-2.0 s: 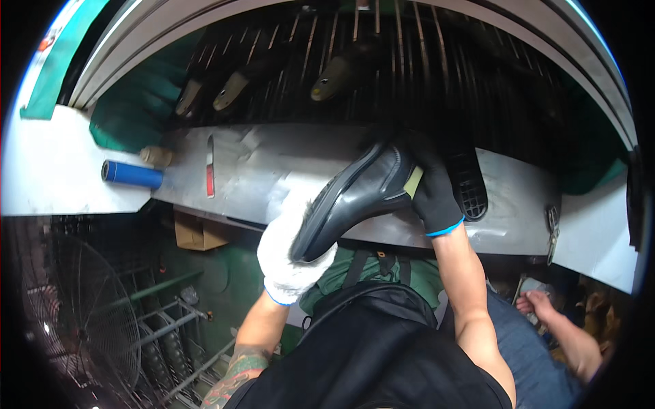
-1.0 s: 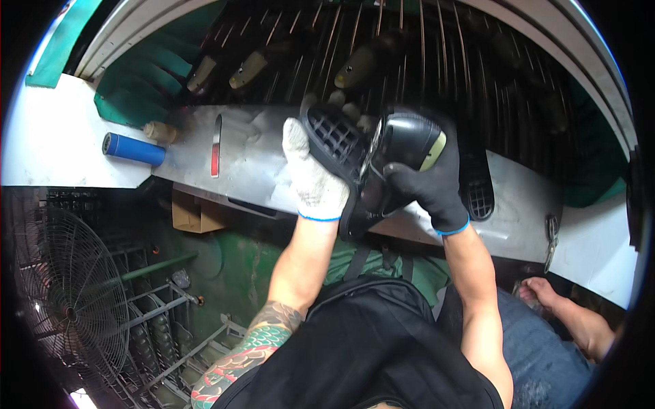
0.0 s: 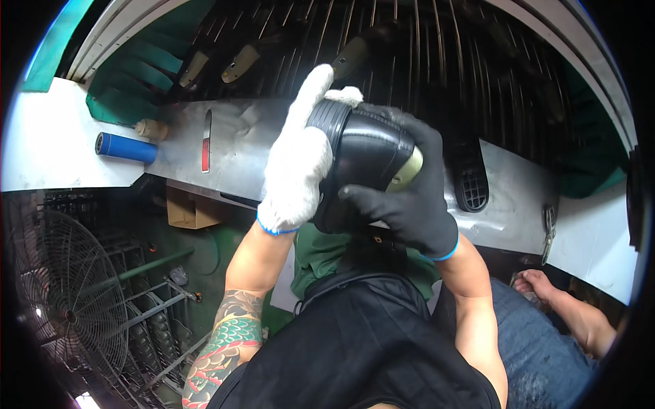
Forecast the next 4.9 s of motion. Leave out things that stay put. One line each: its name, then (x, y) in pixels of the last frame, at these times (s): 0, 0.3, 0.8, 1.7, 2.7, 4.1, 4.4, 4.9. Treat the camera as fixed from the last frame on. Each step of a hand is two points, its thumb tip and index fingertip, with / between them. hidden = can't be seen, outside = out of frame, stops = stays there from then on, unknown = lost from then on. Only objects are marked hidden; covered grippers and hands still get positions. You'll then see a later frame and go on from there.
black leather shoe on green last: (363, 158) (352, 236) (327, 274) (344, 199) (302, 201) (366, 200) (428, 148) hidden
left hand: (323, 135)/(322, 76) (334, 281)/(330, 170) (280, 323)/(283, 279) (304, 243)/(269, 179) (267, 173)/(300, 154) (325, 159)/(329, 171) (316, 184)/(315, 181) (325, 191)/(324, 184)
right hand: (343, 200)/(387, 111) (358, 262)/(354, 205) (350, 278)/(329, 246) (364, 236)/(392, 160) (360, 244)/(338, 199) (394, 238)/(368, 204) (452, 191)/(439, 148) (443, 58)/(452, 30)

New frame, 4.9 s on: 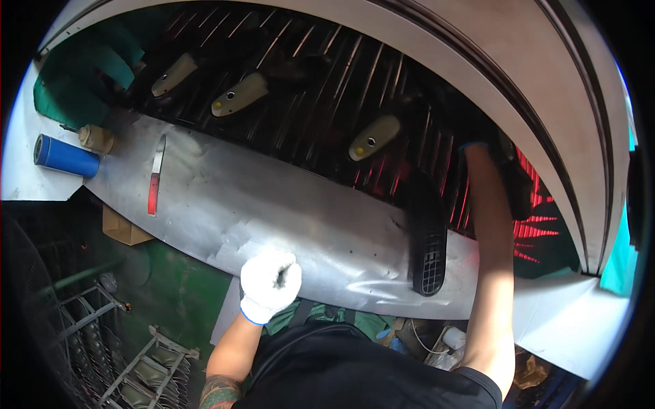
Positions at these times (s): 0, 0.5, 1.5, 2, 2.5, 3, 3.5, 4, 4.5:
black leather shoe on green last: (387, 128) (387, 128) (316, 235) (244, 283) (315, 291) (350, 313) (343, 310) (309, 315) (279, 295)
black rubber sole: (427, 235) (427, 235) (427, 235) (334, 234) (371, 249) (347, 235) (343, 235) (325, 245) (291, 245)
black rubber sole: hidden hidden (446, 268) (459, 257) stops
left hand: (291, 264)/(293, 260) (302, 267)/(300, 261) (273, 270)/(304, 208) (236, 321)/(264, 262) (294, 322)/(264, 283) (297, 316)/(282, 288) (295, 320)/(271, 288) (290, 346)/(253, 295) (273, 343)/(242, 278)
right hand: (450, 153)/(468, 122) (393, 53)/(403, 32) (435, 216)/(441, 196) (386, 179)/(374, 159) (364, 326)/(391, 219) (368, 329)/(386, 250) (360, 329)/(384, 254) (332, 341)/(327, 221) (295, 331)/(315, 240)

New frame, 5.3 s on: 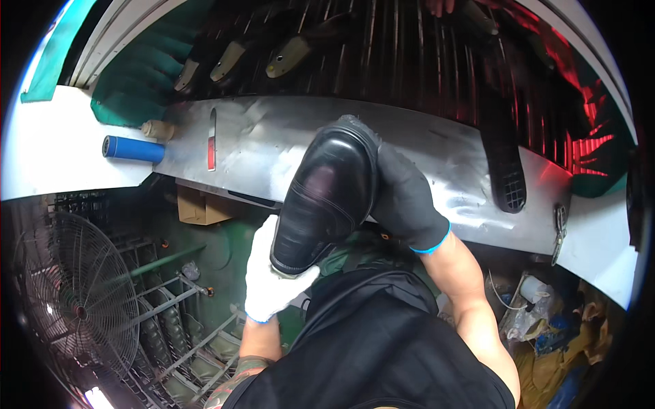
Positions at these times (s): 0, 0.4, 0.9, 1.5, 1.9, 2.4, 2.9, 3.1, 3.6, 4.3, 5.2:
black leather shoe on green last: (322, 199) (343, 188) (358, 206) (321, 161) (377, 151) (355, 128) (352, 131) (362, 133) (332, 164) (308, 262) (354, 194)
black rubber sole: (368, 169) (322, 179) (342, 189) (299, 141) (352, 137) (303, 141) (315, 142) (308, 140) (284, 154) (288, 242) (333, 197)
left hand: (315, 268)/(277, 217) (313, 254)/(305, 234) (339, 214)/(324, 170) (320, 180)/(231, 111) (338, 221)/(304, 170) (279, 117)/(263, 76) (282, 93)/(292, 55) (255, 101)/(281, 64) (283, 177)/(263, 84) (249, 313)/(262, 266) (322, 216)/(325, 206)
right hand: (385, 145)/(339, 122) (349, 190)/(341, 152) (358, 207)/(354, 158) (357, 178)/(350, 149) (403, 109)/(392, 98) (334, 169)/(365, 72) (334, 159)/(366, 73) (345, 153)/(378, 74) (320, 227)/(332, 121) (317, 259)/(292, 218) (358, 251)/(345, 220)

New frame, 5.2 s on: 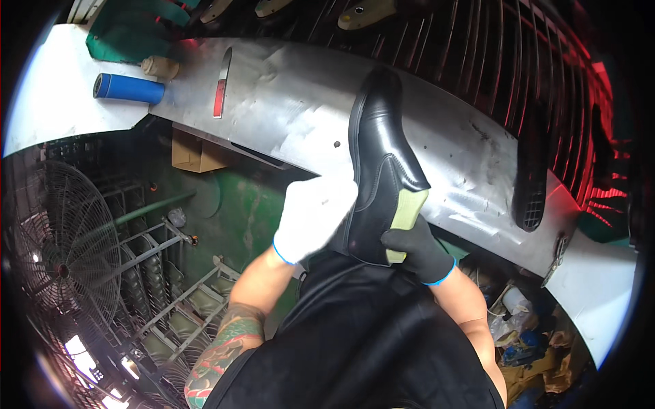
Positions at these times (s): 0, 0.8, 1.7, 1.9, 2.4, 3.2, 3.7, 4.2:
black leather shoe on green last: (385, 174) (328, 172) (396, 125) (374, 163) (381, 176) (388, 174) (406, 191) (420, 189)
black rubber sole: (354, 169) (323, 126) (437, 126) (411, 170) (416, 189) (367, 243) (364, 187) (389, 185)
left hand: (344, 190)/(349, 179) (279, 147)/(332, 97) (396, 189)/(368, 129) (367, 217)/(363, 156) (369, 207)/(362, 152) (391, 260)/(355, 159) (360, 251)/(348, 181) (376, 156)/(382, 162)
right hand: (382, 240)/(367, 198) (392, 244)/(382, 178) (393, 219)/(433, 133) (425, 170)/(423, 150) (423, 154)/(422, 164) (426, 182)/(391, 169) (432, 220)/(390, 184) (432, 245)/(404, 208)

